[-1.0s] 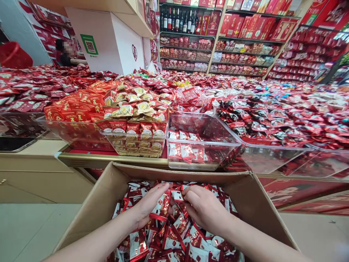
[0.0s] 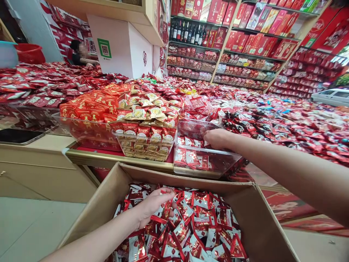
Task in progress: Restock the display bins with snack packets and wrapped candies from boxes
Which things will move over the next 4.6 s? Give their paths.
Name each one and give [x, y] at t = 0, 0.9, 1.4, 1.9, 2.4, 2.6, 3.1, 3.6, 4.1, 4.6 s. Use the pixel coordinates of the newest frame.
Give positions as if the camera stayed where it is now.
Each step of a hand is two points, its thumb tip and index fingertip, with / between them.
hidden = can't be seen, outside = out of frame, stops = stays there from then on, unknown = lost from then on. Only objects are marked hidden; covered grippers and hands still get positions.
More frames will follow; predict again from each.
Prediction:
red and white snack packet: [163, 207] [165, 203] [166, 205] [166, 203] [167, 205] [165, 206] [160, 198] [168, 205] [175, 193] [178, 204]
left hand: [174, 193]/[175, 195] [176, 196]/[177, 196] [177, 200]/[177, 199] [176, 202]/[177, 200] [176, 204]/[177, 201] [174, 204]/[175, 199] [166, 184]/[170, 187] [167, 183]/[181, 191] [174, 189]/[178, 193] [175, 193]/[179, 189]
right hand: [212, 144]/[209, 143] [210, 147]/[208, 148] [206, 150]/[203, 149] [204, 151]/[205, 152] [205, 155]/[205, 157] [203, 153]/[202, 154] [202, 130]/[205, 132] [171, 221]/[167, 202] [183, 197]/[182, 197] [180, 211]/[179, 205]

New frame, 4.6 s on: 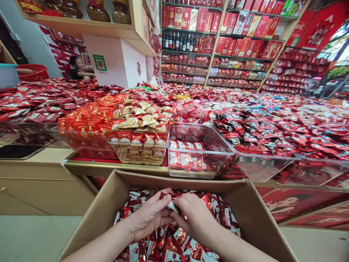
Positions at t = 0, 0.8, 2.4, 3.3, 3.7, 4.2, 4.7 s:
red and white snack packet: [172, 206] [167, 204] hidden [197, 161] stops
left hand: [170, 196]/[174, 192] [157, 184]/[175, 199] [169, 202]/[173, 209] [167, 239]/[172, 239] [168, 195]/[170, 197] [168, 196]/[170, 196] [175, 203]/[172, 205]
right hand: [175, 213]/[174, 208] [181, 213]/[179, 215] unknown

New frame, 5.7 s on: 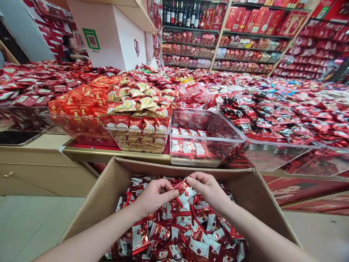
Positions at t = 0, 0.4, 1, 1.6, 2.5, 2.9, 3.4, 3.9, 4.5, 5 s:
red and white snack packet: [184, 191] [179, 193] [199, 178] [207, 146] [205, 149] [206, 148] [206, 148] [206, 148] hidden hidden
red and white snack packet: hidden hidden [166, 194] [166, 194] [169, 188] [171, 187] [174, 188] [176, 186] [182, 119] [173, 153]
left hand: [178, 190]/[173, 194] [173, 182]/[170, 188] [161, 173]/[163, 186] [160, 174]/[162, 185] [166, 181]/[165, 182] [168, 186]/[165, 175] [171, 190]/[171, 178] [170, 188]/[172, 178] [167, 222]/[172, 212] [154, 230]/[158, 231]
right hand: [189, 178]/[189, 185] [187, 186]/[185, 179] [209, 184]/[204, 182] [211, 147]/[210, 145] [201, 146]/[206, 145] [199, 127]/[199, 128] [176, 197]/[176, 189] [178, 192]/[177, 184] [192, 125]/[190, 117] [179, 156]/[178, 152]

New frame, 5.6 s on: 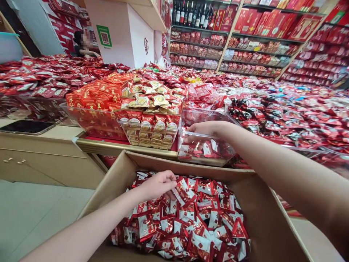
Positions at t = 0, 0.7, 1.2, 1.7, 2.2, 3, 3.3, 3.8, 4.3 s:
red and white snack packet: [183, 191] [166, 180] [158, 181] [157, 184] [181, 175] [179, 176] [201, 142] [191, 130] [186, 137]
left hand: [177, 183]/[176, 185] [168, 170]/[169, 168] [156, 155]/[177, 164] [154, 157]/[176, 167] [175, 175]/[185, 170] [176, 176]/[174, 165] [165, 166]/[170, 166] [172, 177]/[173, 174] [175, 183]/[176, 179]
right hand: [184, 146]/[187, 144] [183, 145]/[187, 143] [181, 139]/[187, 141] [160, 192]/[160, 177] [189, 168]/[182, 174] [187, 175]/[184, 175] [214, 144]/[208, 138] [194, 129]/[192, 132] [185, 144]/[186, 144]

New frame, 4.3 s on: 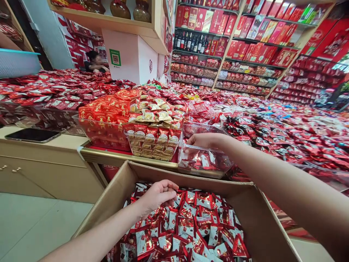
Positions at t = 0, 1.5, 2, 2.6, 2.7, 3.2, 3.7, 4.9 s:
red and white snack packet: hidden [175, 215] [180, 197] [183, 198] [180, 198] [188, 199] [219, 127] [186, 137]
right hand: [187, 156]/[188, 156] [182, 213]/[179, 211] [187, 202]/[187, 204] [187, 203]/[184, 201] [189, 203]/[188, 199] [194, 201]/[191, 201] [231, 135]/[230, 133] [188, 139]/[187, 139]

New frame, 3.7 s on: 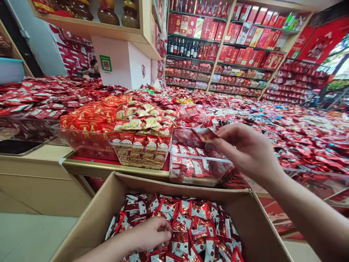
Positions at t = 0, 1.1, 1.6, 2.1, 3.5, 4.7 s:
red and white snack packet: [206, 135] [178, 143] [177, 135] hidden hidden hidden
left hand: [171, 236]/[172, 236] [155, 240]/[160, 235] [147, 226]/[160, 209] unknown
right hand: [218, 144]/[218, 142] [180, 146]/[179, 146] [182, 137]/[182, 138] [172, 229]/[175, 230] [186, 214]/[182, 211] [195, 224]/[192, 222]

